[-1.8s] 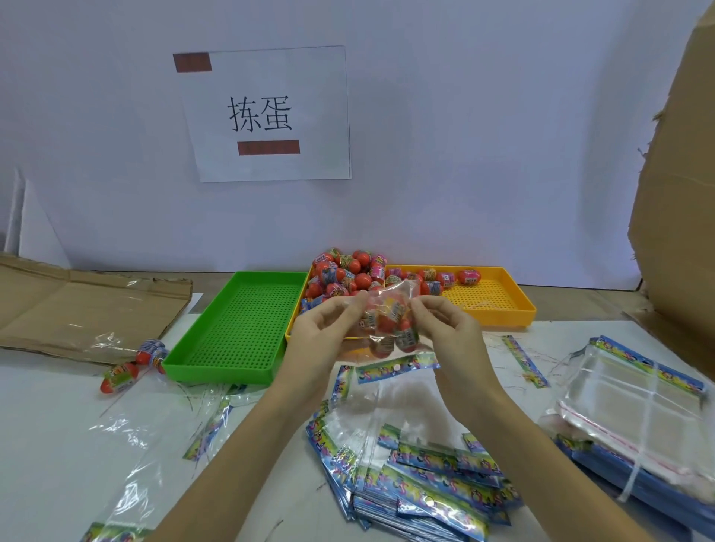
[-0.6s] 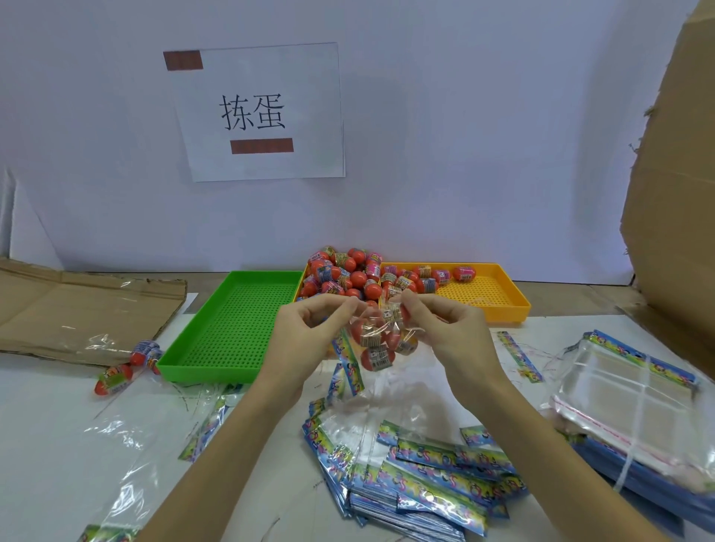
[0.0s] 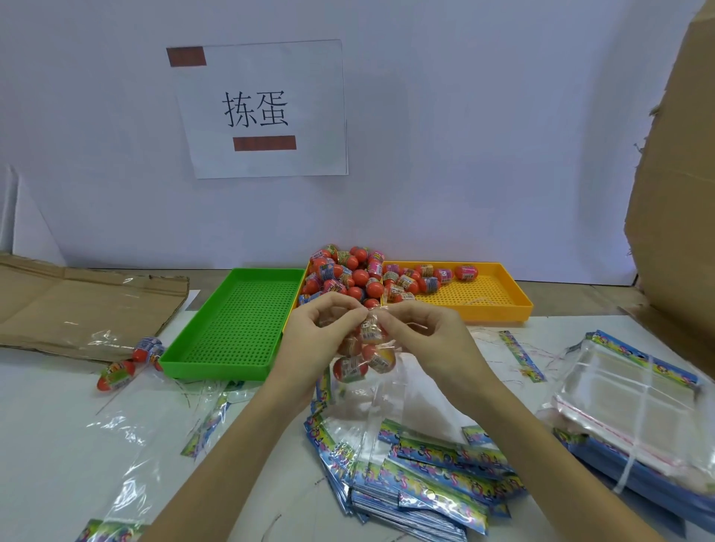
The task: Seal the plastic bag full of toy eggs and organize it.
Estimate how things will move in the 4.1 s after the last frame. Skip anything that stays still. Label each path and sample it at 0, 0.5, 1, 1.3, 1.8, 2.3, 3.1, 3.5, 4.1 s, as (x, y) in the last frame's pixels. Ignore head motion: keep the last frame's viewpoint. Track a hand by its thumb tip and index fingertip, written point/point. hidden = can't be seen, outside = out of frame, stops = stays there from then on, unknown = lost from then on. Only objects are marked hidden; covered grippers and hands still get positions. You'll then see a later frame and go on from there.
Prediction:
clear plastic bag of toy eggs: (360, 352) (363, 350) (354, 330) (364, 337) (381, 331) (366, 306) (364, 301) (376, 292) (395, 295)
left hand: (366, 311)/(366, 314) (372, 305)/(372, 311) (340, 293)/(343, 293) (346, 285)/(358, 299) (351, 288)/(354, 297) (331, 293)/(336, 275) (320, 278)/(335, 280) (349, 319)/(341, 267) (376, 313)/(365, 290)
right hand: (382, 312)/(372, 315) (382, 315)/(378, 321) (380, 319)/(374, 319) (395, 308)/(391, 306) (416, 288)/(405, 288) (387, 311)/(381, 303) (388, 322)/(381, 340) (413, 308)/(402, 321) (401, 317)/(405, 280)

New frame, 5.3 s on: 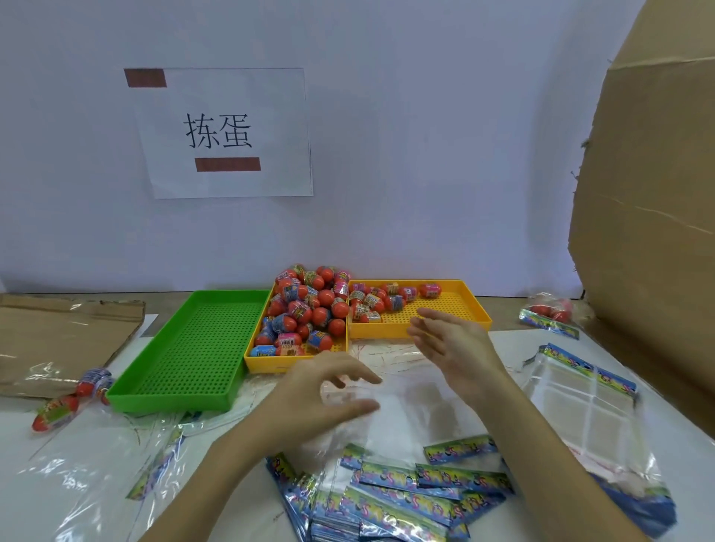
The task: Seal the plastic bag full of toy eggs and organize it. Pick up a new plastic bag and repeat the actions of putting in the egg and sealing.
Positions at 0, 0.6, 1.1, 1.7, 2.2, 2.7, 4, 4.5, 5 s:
clear plastic bag with colorful header: hidden (408, 389) (364, 338) (362, 325) (339, 346) (333, 373) (319, 367) (314, 375) (302, 345)
left hand: (378, 401)/(380, 381) (381, 413)/(377, 412) (338, 330)/(331, 332) (313, 325)/(314, 334) (318, 317)/(346, 323) (331, 334)/(328, 343) (337, 367)/(328, 322) (359, 394)/(347, 322) (318, 343)/(305, 325)
right hand: (423, 323)/(418, 314) (408, 336)/(393, 333) (377, 328)/(366, 323) (396, 311)/(396, 302) (354, 337)/(345, 325) (373, 320)/(360, 328) (343, 361)/(339, 357) (347, 346)/(342, 359) (370, 315)/(364, 311)

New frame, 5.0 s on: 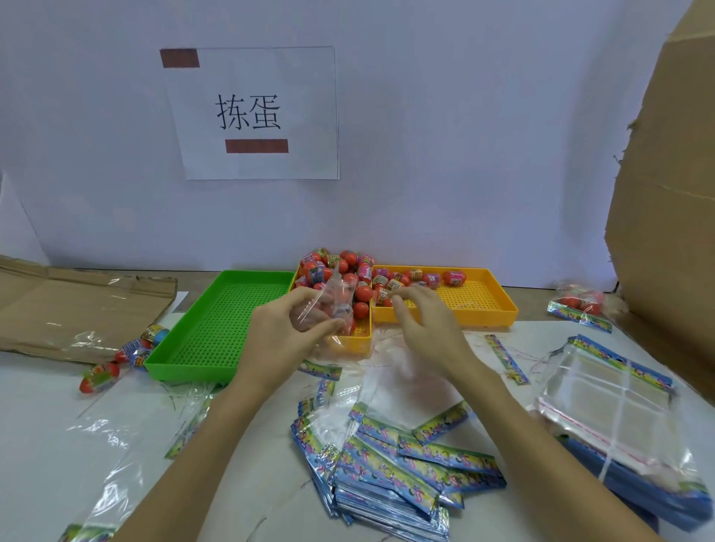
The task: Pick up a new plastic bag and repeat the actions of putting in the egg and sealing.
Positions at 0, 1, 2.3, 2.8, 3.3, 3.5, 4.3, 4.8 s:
clear plastic bag with colorful header: (328, 324) (341, 333) (349, 338) (348, 342) (335, 355) (331, 344) (308, 318) (332, 337)
red toy egg with yellow wrapper: hidden (359, 287) (355, 301) (344, 316) (335, 359) (327, 354) (308, 335) (329, 356)
red toy egg with blue wrapper: hidden hidden hidden hidden hidden hidden (354, 324) (350, 272)
left hand: (345, 323)/(332, 304) (363, 329)/(350, 299) (362, 316)/(354, 291) (359, 319)/(349, 280) (356, 318)/(341, 294) (347, 306)/(339, 292) (323, 291)/(305, 277) (361, 322)/(339, 282)
right hand: (396, 299)/(389, 295) (366, 296)/(352, 270) (360, 302)/(347, 293) (348, 315)/(347, 311) (352, 303)/(345, 300) (366, 285)/(354, 278) (343, 326)/(338, 313) (359, 283)/(351, 257)

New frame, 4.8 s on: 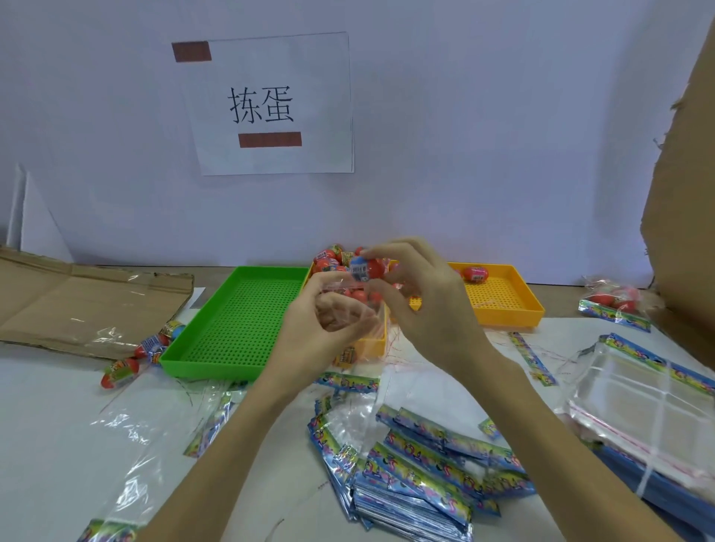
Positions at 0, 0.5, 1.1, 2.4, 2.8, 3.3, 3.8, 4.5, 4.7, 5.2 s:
clear plastic bag with colorful header: (349, 335) (347, 332) (343, 333) (358, 300) (363, 293) (369, 297) (342, 297) (345, 307) (346, 316) (366, 317)
red toy egg with blue wrapper: (366, 268) (366, 291) (360, 328) hidden hidden hidden (363, 317) (357, 323) (355, 325) (367, 325)
left hand: (378, 320)/(355, 278) (345, 288)/(351, 285) (339, 288)/(353, 276) (361, 304)/(347, 282) (361, 306)/(344, 283) (367, 327)/(361, 314) (356, 303)/(353, 293) (365, 308)/(365, 290) (357, 296)/(364, 291) (359, 302)/(357, 278)
right hand: (376, 279)/(368, 253) (377, 294)/(360, 273) (363, 320)/(347, 309) (373, 316)/(374, 296) (374, 287)/(369, 290) (385, 296)/(392, 285) (371, 303)/(370, 301) (382, 300)/(377, 293) (383, 305)/(367, 296) (398, 297)/(369, 293)

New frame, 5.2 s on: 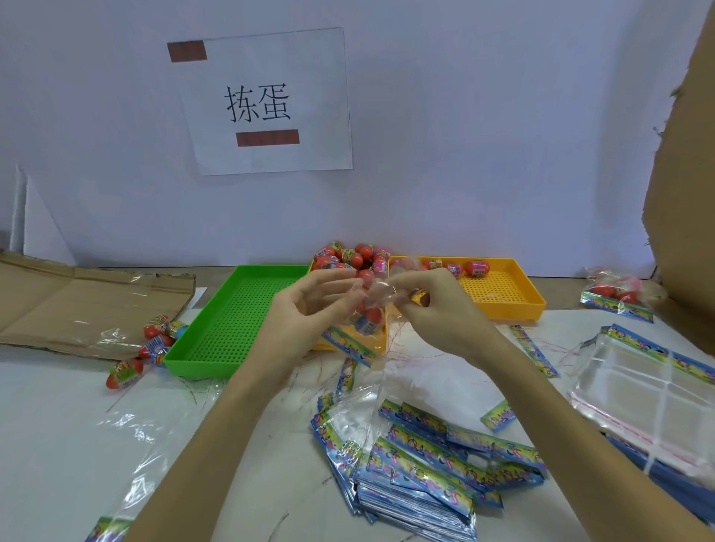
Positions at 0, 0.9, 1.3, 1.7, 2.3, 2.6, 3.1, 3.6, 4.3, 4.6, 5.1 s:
clear plastic bag with colorful header: (366, 313) (327, 308) (330, 311) (351, 322) (353, 323) (356, 321) (316, 302) (284, 317) (357, 323) stops
red toy egg with blue wrapper: (368, 321) (332, 323) (336, 328) (361, 340) (362, 340) (362, 342) (326, 310) (293, 325) (368, 338) (369, 341) (362, 344)
red toy egg with printed wrapper: hidden (376, 306) (394, 289) (359, 276) (352, 303) (346, 312) (296, 286) (316, 296) (345, 311) (351, 310) (353, 309)
red toy egg with printed wrapper: hidden hidden hidden hidden hidden hidden hidden (324, 317) (364, 274) (375, 276) (374, 299)
left hand: (359, 298)/(357, 275) (343, 303)/(313, 273) (350, 306)/(320, 273) (376, 323)/(355, 281) (370, 317)/(355, 279) (366, 319)/(358, 279) (320, 281)/(312, 267) (283, 297)/(279, 278) (369, 317)/(354, 279) (372, 322)/(362, 280) (376, 318)/(364, 280)
right hand: (398, 292)/(369, 289) (372, 320)/(368, 315) (391, 287)/(394, 279) (366, 286)/(361, 261) (359, 300)/(345, 285) (350, 303)/(341, 297) (387, 270)/(377, 262) (340, 329)/(321, 322) (369, 284)/(362, 257) (379, 289)/(366, 263) (375, 294)/(365, 285)

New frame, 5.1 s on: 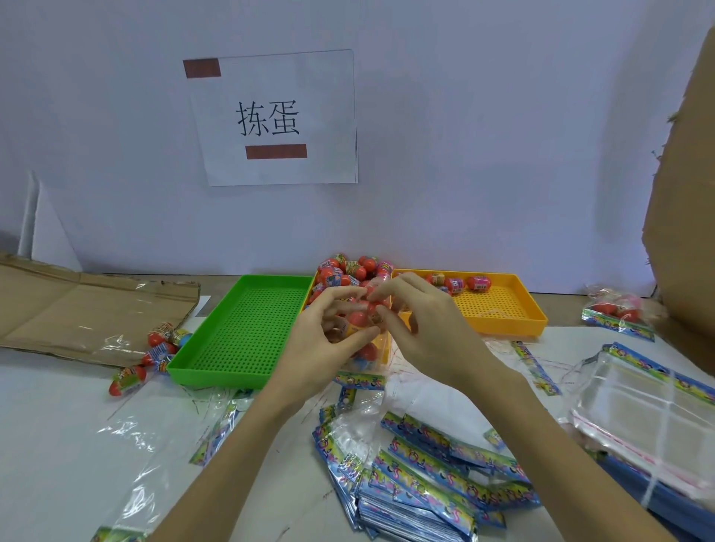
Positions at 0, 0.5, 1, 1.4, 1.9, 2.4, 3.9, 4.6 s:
clear plastic bag with colorful header: (362, 338) (357, 334) (362, 332) (377, 345) (391, 353) (401, 365) (365, 347) (368, 358)
red toy egg with yellow wrapper: hidden hidden (348, 352) (364, 366) (379, 377) (391, 387) (349, 366) (354, 374)
red toy egg with blue wrapper: (365, 356) (358, 357) (371, 351) (388, 366) (403, 374) (413, 382) (371, 371) (377, 379)
red toy egg with printed wrapper: (356, 322) (353, 323) (350, 324) (365, 337) (377, 343) (395, 355) (354, 339) (365, 347)
red toy egg with printed wrapper: (378, 312) (369, 332) (374, 319) (390, 335) (403, 342) hidden (378, 341) (389, 350)
left hand: (380, 331)/(369, 293) (362, 313)/(352, 294) (354, 297)/(358, 299) (371, 311)/(369, 315) (365, 309)/(365, 308) (393, 323)/(403, 312) (345, 306)/(353, 298) (358, 307)/(363, 299)
right hand: (379, 307)/(369, 298) (374, 320)/(364, 314) (382, 286)/(387, 255) (400, 310)/(394, 314) (415, 311)/(417, 313) (402, 311)/(400, 298) (417, 333)/(417, 334) (394, 329)/(404, 313)

